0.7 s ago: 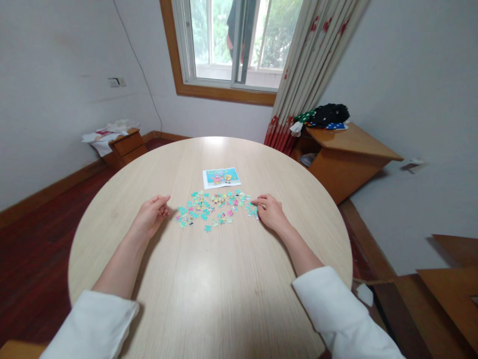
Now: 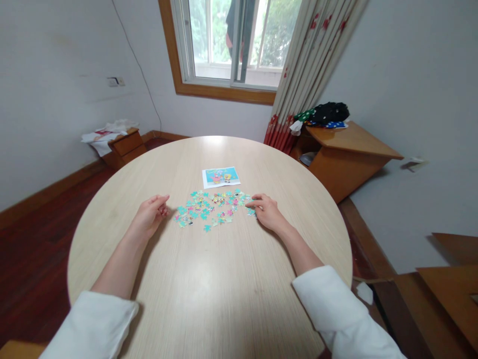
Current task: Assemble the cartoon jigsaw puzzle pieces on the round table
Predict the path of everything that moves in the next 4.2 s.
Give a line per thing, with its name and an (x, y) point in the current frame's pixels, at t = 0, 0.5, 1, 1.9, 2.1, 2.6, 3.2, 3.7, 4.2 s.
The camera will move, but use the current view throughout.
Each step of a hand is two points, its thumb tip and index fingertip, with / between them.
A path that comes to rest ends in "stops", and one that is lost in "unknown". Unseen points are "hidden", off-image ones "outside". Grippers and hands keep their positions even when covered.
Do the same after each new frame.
left hand: (173, 197)/(162, 206) (172, 196)/(161, 206) (180, 195)/(186, 199) (194, 208)/(199, 204) (198, 211)/(203, 210) (197, 210)/(202, 210) (196, 211)/(199, 216) stops
right hand: (256, 206)/(244, 206) (256, 206)/(245, 203) (234, 216)/(228, 205) (222, 228)/(216, 222) (225, 220)/(218, 214) (221, 219)/(215, 210) (222, 219)/(216, 214) (223, 219)/(217, 215) (226, 217)/(220, 215)

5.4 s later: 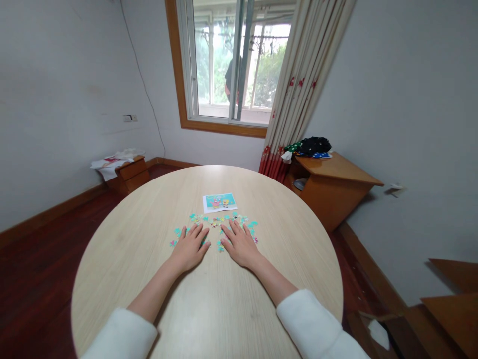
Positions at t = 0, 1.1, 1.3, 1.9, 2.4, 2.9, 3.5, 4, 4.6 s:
yellow cartoon jigsaw piece: hidden hidden hidden (215, 225) (215, 225) (215, 225) (213, 232) (212, 238) (211, 238)
left hand: (208, 243)/(209, 231) (190, 235)/(196, 231) (188, 234)/(195, 230) (186, 233)/(194, 233) (187, 232)/(194, 231) (191, 229)/(196, 226) (214, 240)/(218, 235) (212, 238)/(209, 238) (212, 240)/(211, 238)
right hand: (221, 241)/(221, 226) (223, 242)/(222, 229) (224, 240)/(224, 226) (226, 237)/(225, 224) (228, 235)/(225, 226) (221, 235)/(217, 231) (223, 235)/(218, 232) (226, 231)/(222, 225) (226, 231)/(222, 228)

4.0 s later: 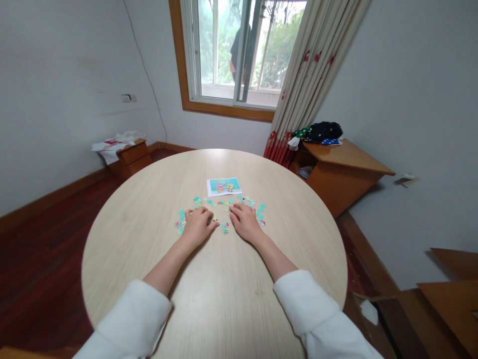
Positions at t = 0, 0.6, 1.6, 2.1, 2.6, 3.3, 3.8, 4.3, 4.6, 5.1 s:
yellow cartoon jigsaw piece: (216, 220) (216, 221) (216, 219) (216, 218) (216, 218) (219, 220) (218, 219) (222, 222) stops
green and yellow jigsaw piece: hidden hidden (230, 217) (230, 216) (231, 215) (235, 210) (235, 208) (231, 210) (227, 215) (227, 217)
left hand: (217, 220)/(214, 220) (216, 222)/(216, 221) (215, 221)/(216, 221) (214, 217)/(216, 218) (214, 217)/(216, 219) (218, 216)/(219, 219) (219, 216)/(218, 218) (223, 220)/(222, 225) (227, 224)/(226, 228) (228, 225)/(227, 229)

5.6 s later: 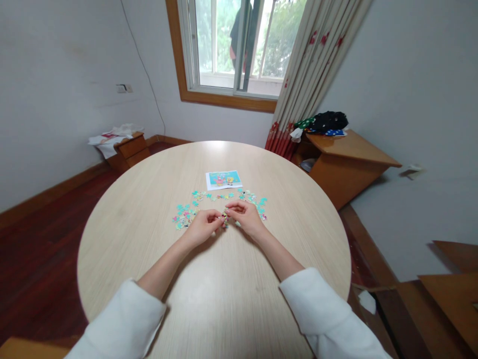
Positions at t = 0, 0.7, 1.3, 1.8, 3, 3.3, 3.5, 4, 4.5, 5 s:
yellow cartoon jigsaw piece: (224, 216) (223, 214) (223, 214) (222, 218) (227, 231) (233, 242) (236, 246) (236, 251) stops
green and yellow jigsaw piece: (226, 211) (223, 209) (223, 208) (222, 211) (226, 224) (231, 234) (233, 238) (233, 242) stops
left hand: (228, 219)/(225, 225) (225, 213)/(222, 219) (225, 214)/(223, 218) (222, 212)/(219, 215) (217, 210)/(217, 214) (217, 211)/(217, 216) (217, 212)/(217, 216) (218, 212)/(217, 218) (222, 220)/(221, 224) (223, 224)/(223, 227)
right hand: (223, 212)/(226, 208) (222, 212)/(224, 212) (221, 213)/(224, 215) (220, 214)/(224, 217) (228, 228)/(232, 232) (235, 237)/(240, 242) (238, 241)/(243, 245) (238, 246)/(245, 249) (238, 249)/(246, 251) (237, 247)/(243, 246)

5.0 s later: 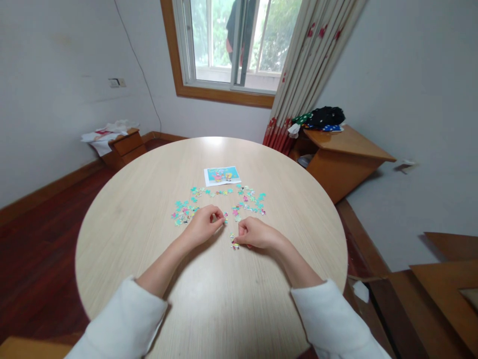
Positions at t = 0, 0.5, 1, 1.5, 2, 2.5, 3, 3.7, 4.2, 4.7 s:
right hand: (237, 242)/(243, 241) (237, 255)/(228, 229) (238, 254)/(228, 235) (237, 250)/(229, 235) (233, 252)/(227, 239) (232, 237)/(229, 237) (237, 219)/(235, 226) (246, 209)/(240, 210) stops

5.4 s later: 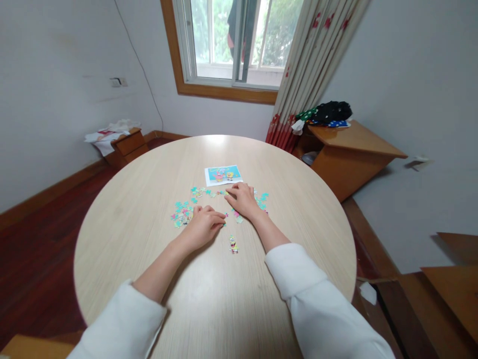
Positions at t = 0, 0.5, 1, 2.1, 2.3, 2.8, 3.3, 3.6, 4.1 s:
yellow and turquoise jigsaw piece: (226, 192) (229, 194) (232, 190) (208, 202) (210, 202) (213, 207) (222, 214) (237, 238) (238, 242)
left hand: (223, 224)/(226, 228) (219, 220)/(223, 223) (219, 221)/(221, 221) (209, 204)/(207, 208) (208, 205)/(207, 209) (212, 206)/(212, 212) (217, 211)/(218, 217) (226, 226)/(221, 230) (230, 236)/(221, 238)
right hand: (226, 196)/(225, 193) (227, 196)/(228, 194) (233, 188)/(232, 192) (211, 204)/(206, 205) (214, 197)/(209, 193) (211, 204)/(211, 204) (223, 215)/(224, 214) (238, 238)/(241, 236) (236, 241)/(241, 237)

